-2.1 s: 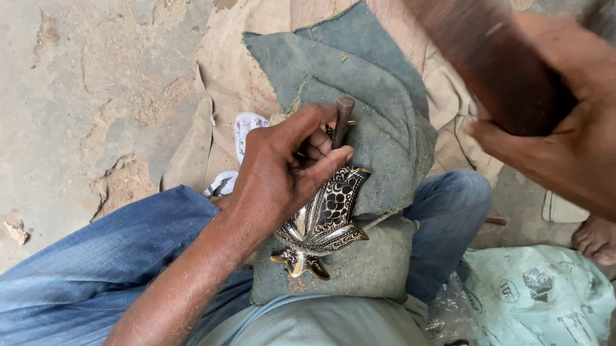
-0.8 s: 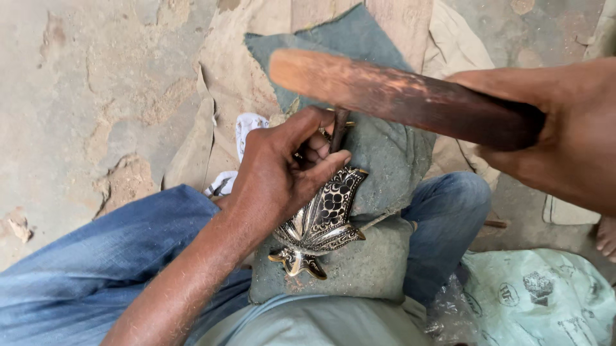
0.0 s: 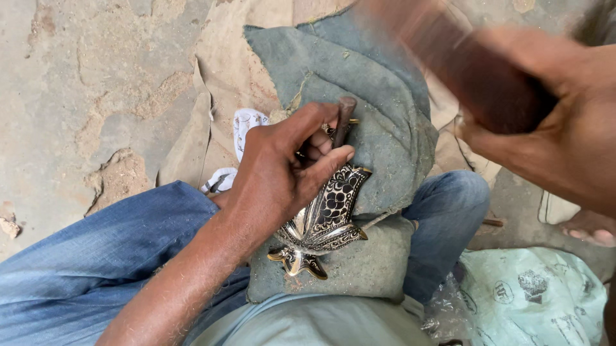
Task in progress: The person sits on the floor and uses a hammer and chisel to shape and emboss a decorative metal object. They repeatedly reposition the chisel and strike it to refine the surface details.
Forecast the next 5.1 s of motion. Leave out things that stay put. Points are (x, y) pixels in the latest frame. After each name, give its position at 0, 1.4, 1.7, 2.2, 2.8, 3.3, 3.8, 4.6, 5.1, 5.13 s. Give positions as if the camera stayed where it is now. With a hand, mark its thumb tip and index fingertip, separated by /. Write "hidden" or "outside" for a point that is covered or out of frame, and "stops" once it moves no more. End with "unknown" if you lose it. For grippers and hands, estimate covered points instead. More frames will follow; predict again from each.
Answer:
wooden mallet stick: (462, 62) (481, 64) (533, 61) (533, 69) (526, 223) (477, 159) (539, 180) (412, 206) (404, 174) (416, 147)
small metal chisel: (343, 123) (346, 130) (347, 134) (347, 137) (185, 205) (251, 191) (316, 214) (337, 227) (337, 220) (337, 221)
left hand: (346, 155)/(338, 124) (348, 162)/(341, 128) (348, 164)/(344, 126) (347, 169)/(345, 130) (194, 212)/(183, 188) (272, 216)/(259, 193) (340, 230)/(320, 211) (351, 239)/(333, 215) (351, 242)/(335, 213) (352, 244)/(337, 212)
right hand: (470, 131)/(454, 82) (448, 131)/(437, 57) (463, 151)/(443, 93) (459, 147)/(487, 90) (392, 249)/(425, 230) (395, 226)/(414, 204) (448, 243)/(478, 203) (509, 235)/(493, 205) (504, 241)/(492, 198) (502, 239)/(493, 195)

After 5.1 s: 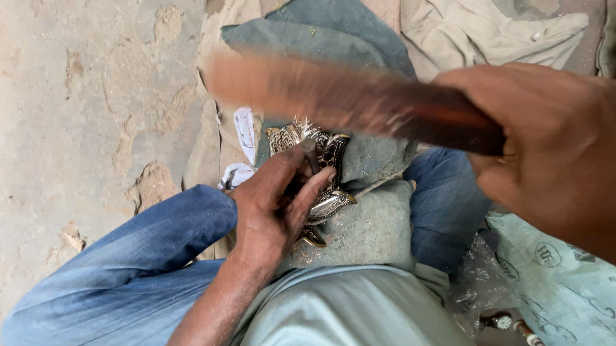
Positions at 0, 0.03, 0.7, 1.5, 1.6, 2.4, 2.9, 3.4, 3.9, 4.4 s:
wooden mallet stick: (366, 103) (370, 72) (389, 67) (363, 128) (360, 81) (281, 143) (228, 164) (274, 156) (189, 123) (166, 89)
small metal chisel: (312, 159) (311, 159) (310, 157) (305, 161) (305, 154) hidden hidden (266, 195) (255, 176) (261, 172)
left hand: (329, 179)/(308, 151) (330, 179)/(309, 150) (322, 177)/(308, 147) (315, 177)/(307, 143) (314, 177)/(307, 144) (294, 184)/(274, 177) (295, 185)/(274, 194) (288, 184)/(268, 177) (283, 180)/(261, 188) (285, 180)/(266, 185)
right hand: (476, 149)/(452, 106) (472, 147)/(451, 101) (466, 136)/(451, 103) (450, 139)/(431, 99) (447, 139)/(430, 95) (437, 157)/(387, 96) (382, 148)/(313, 87) (419, 156)/(380, 117) (371, 122)/(311, 77) (327, 107)/(289, 57)

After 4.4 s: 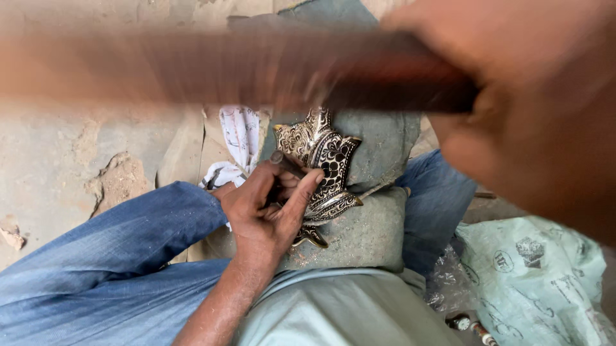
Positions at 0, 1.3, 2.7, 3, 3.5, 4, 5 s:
wooden mallet stick: (250, 69) (519, 188) (426, 193) (428, 193) (499, 163) (531, 175) (426, 163)
small metal chisel: (291, 167) (398, 167) hidden (305, 157) (361, 143) (369, 138) hidden
left hand: (315, 176)/(295, 180) (386, 186)/(401, 155) (251, 163)/(249, 146) (297, 167)/(307, 152) (364, 168)/(357, 138) (366, 159)/(373, 128) (352, 285)/(357, 280)
right hand: (410, 104)/(388, 53) (470, 224)/(486, 205) (404, 207)/(410, 202) (405, 208)/(412, 202) (442, 216)/(454, 188) (477, 182)/(511, 149) (408, 175)/(417, 161)

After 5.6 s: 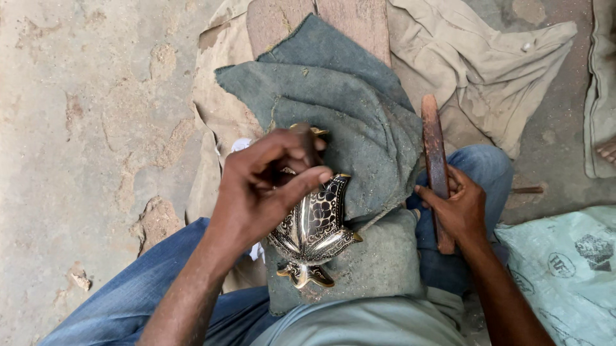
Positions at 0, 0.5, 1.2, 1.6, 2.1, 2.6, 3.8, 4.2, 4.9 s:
wooden mallet stick: (437, 173) (538, 112) (487, 121) (519, 105) (493, 113) (536, 74) (502, 91) (492, 100) (548, 70)
small metal chisel: (308, 154) (359, 135) (366, 140) (365, 136) stops
left hand: (326, 178)/(319, 159) (356, 166)/(360, 134) (360, 165)/(366, 132) (359, 163)/(367, 125) (361, 164)/(366, 131) (362, 165)/(368, 132) (361, 164)/(367, 126) (360, 165)/(365, 128) (357, 166)/(361, 132)
right hand: (420, 189)/(434, 166) (473, 194)/(484, 165) (510, 166)/(510, 140) (503, 168)/(508, 140) (501, 163)/(510, 141) (500, 158)/(497, 128) (498, 159)/(498, 138) (496, 163)/(500, 142) (489, 155)/(494, 119)

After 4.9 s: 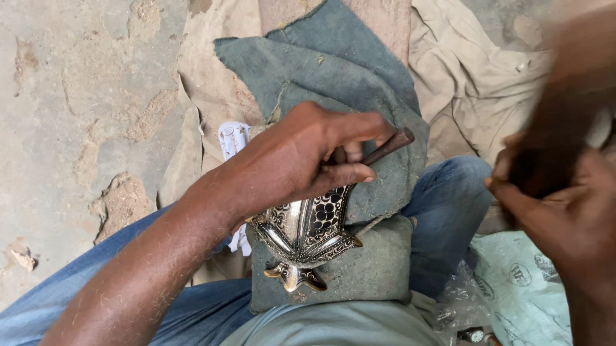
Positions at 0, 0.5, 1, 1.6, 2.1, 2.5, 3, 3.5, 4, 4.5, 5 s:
wooden mallet stick: (568, 106) (573, 126) (549, 128) (533, 138) (592, 152) (505, 156) (505, 166) (559, 125) (522, 123) (480, 135) (555, 116)
small metal chisel: (384, 149) (387, 149) (387, 149) (387, 149) (389, 153) (390, 158) (397, 162) (369, 164) (379, 179) (364, 169) (366, 167)
left hand: (374, 180)/(382, 145) (376, 183)/(386, 142) (372, 180)/(384, 144) (374, 180)/(388, 142) (377, 181)/(399, 144) (377, 185)/(404, 147) (387, 184)/(405, 151) (374, 192)/(361, 166) (378, 200)/(376, 175) (369, 196)/(365, 158) (367, 195)/(367, 157)
right hand: (495, 180)/(506, 145) (498, 189)/(510, 164) (500, 185)/(506, 156) (499, 189)/(504, 161) (500, 189)/(515, 168) (487, 201)/(499, 180) (478, 207)/(490, 183) (527, 202)/(545, 173) (548, 178)/(554, 145) (551, 191)/(554, 147) (541, 176)/(542, 154)

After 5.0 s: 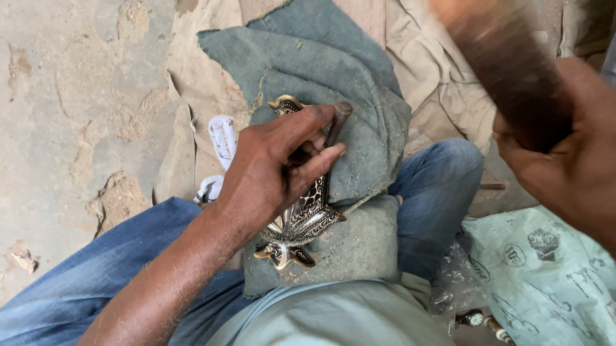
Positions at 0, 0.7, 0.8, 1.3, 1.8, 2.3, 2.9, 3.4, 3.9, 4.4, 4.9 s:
wooden mallet stick: (510, 67) (572, 81) (451, 100) (546, 124) (493, 102) (537, 98) (449, 173) (438, 168) (486, 193) (480, 194) (467, 203)
small metal chisel: (336, 126) (340, 127) (341, 132) (348, 133) (351, 131) (353, 132) (175, 181) (204, 200) (296, 202) (302, 202) (308, 200)
left hand: (339, 154)/(336, 115) (341, 153)/(338, 126) (342, 154)/(340, 129) (349, 163)/(351, 122) (350, 162)/(354, 118) (346, 162)/(349, 126) (186, 189)/(177, 174) (221, 218)/(208, 200) (293, 229)/(309, 186) (295, 227)/(323, 189) (299, 221)/(323, 187)
right hand: (503, 129)/(501, 105) (497, 129)/(495, 104) (511, 142)/(508, 118) (479, 180)/(500, 142) (495, 184)/(499, 156) (483, 162)/(503, 140) (425, 181)/(434, 173) (416, 178)/(427, 169) (425, 224)/(445, 187) (421, 257)/(435, 229) (420, 253)/(436, 236)

